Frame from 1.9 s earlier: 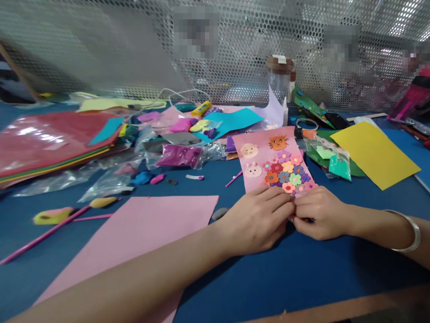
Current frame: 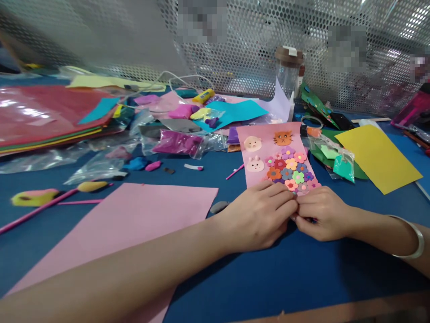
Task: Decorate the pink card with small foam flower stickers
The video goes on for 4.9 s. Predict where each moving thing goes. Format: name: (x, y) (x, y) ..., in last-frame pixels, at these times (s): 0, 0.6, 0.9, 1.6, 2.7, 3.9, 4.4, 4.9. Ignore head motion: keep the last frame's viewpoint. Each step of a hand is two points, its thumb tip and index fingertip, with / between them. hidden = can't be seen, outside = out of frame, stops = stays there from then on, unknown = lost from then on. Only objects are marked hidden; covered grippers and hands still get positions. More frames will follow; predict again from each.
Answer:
left hand: (291, 215)/(293, 213) (292, 215)/(292, 212) (292, 216)/(292, 213) (291, 214)/(293, 212) (293, 215)/(292, 213) (310, 222)/(306, 210) (298, 204)/(303, 199) (297, 203)/(294, 201)
right hand: (295, 215)/(302, 223) (295, 215)/(302, 223) (295, 215)/(301, 223) (295, 215)/(302, 223) (295, 215)/(302, 224) (302, 187)/(284, 189) (298, 197)/(292, 208) (296, 189)/(301, 206)

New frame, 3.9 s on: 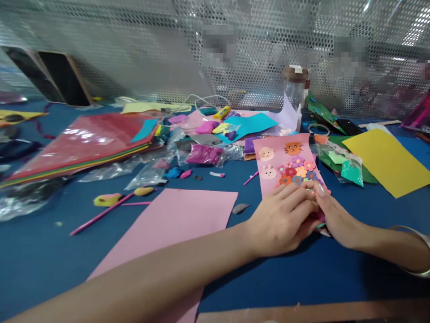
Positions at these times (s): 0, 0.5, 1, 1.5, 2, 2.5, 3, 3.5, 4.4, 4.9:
left hand: (319, 222)/(315, 211) (308, 205)/(311, 200) (307, 204)/(304, 203) (300, 200)/(301, 200) (302, 202)/(303, 200) (299, 201)/(306, 201) (302, 200)/(303, 199) (303, 207)/(312, 193) (305, 211)/(292, 219) (312, 227)/(291, 222)
right hand: (310, 189)/(294, 192) (307, 198)/(302, 209) (305, 191)/(310, 207) (311, 183)/(315, 194) (310, 188)/(310, 195) (314, 183)/(315, 190) (312, 182)/(315, 196) (308, 196)/(318, 218) (308, 198)/(321, 218) (302, 209)/(297, 210)

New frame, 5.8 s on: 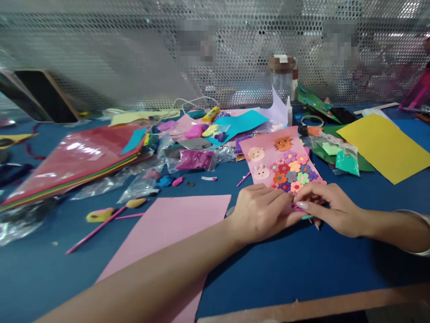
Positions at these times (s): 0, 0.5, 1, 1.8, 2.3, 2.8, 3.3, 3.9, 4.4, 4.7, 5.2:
left hand: (306, 214)/(286, 206) (300, 210)/(287, 214) (302, 213)/(280, 221) (300, 212)/(294, 212) (297, 212)/(298, 209) (301, 209)/(293, 207) (299, 207)/(291, 208) (298, 206)/(295, 206) (301, 211)/(295, 211) (307, 234)/(300, 231) (301, 215)/(295, 214)
right hand: (298, 205)/(296, 206) (295, 207)/(296, 216) (295, 202)/(310, 221) (295, 201)/(311, 214) (310, 176)/(318, 195) (308, 188)/(321, 207) (307, 189)/(321, 208) (306, 192)/(321, 209) (307, 194)/(325, 211) stops

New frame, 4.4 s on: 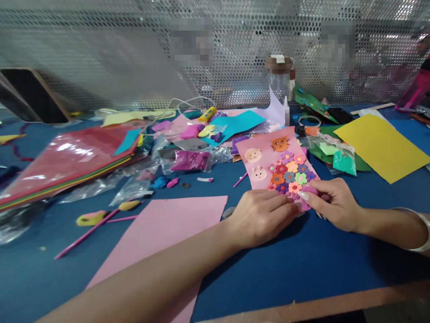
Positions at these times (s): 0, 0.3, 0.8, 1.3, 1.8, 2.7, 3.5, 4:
left hand: (299, 212)/(292, 211) (305, 235)/(298, 232) (299, 215)/(293, 214) (287, 190)/(291, 188) (290, 198)/(293, 200) (291, 198)/(296, 200) (280, 208)/(293, 205) (281, 206)/(288, 207)
right hand: (304, 194)/(322, 212) (303, 195)/(325, 211) (303, 195)/(323, 211) (305, 177)/(314, 196) (305, 177)/(316, 197) stops

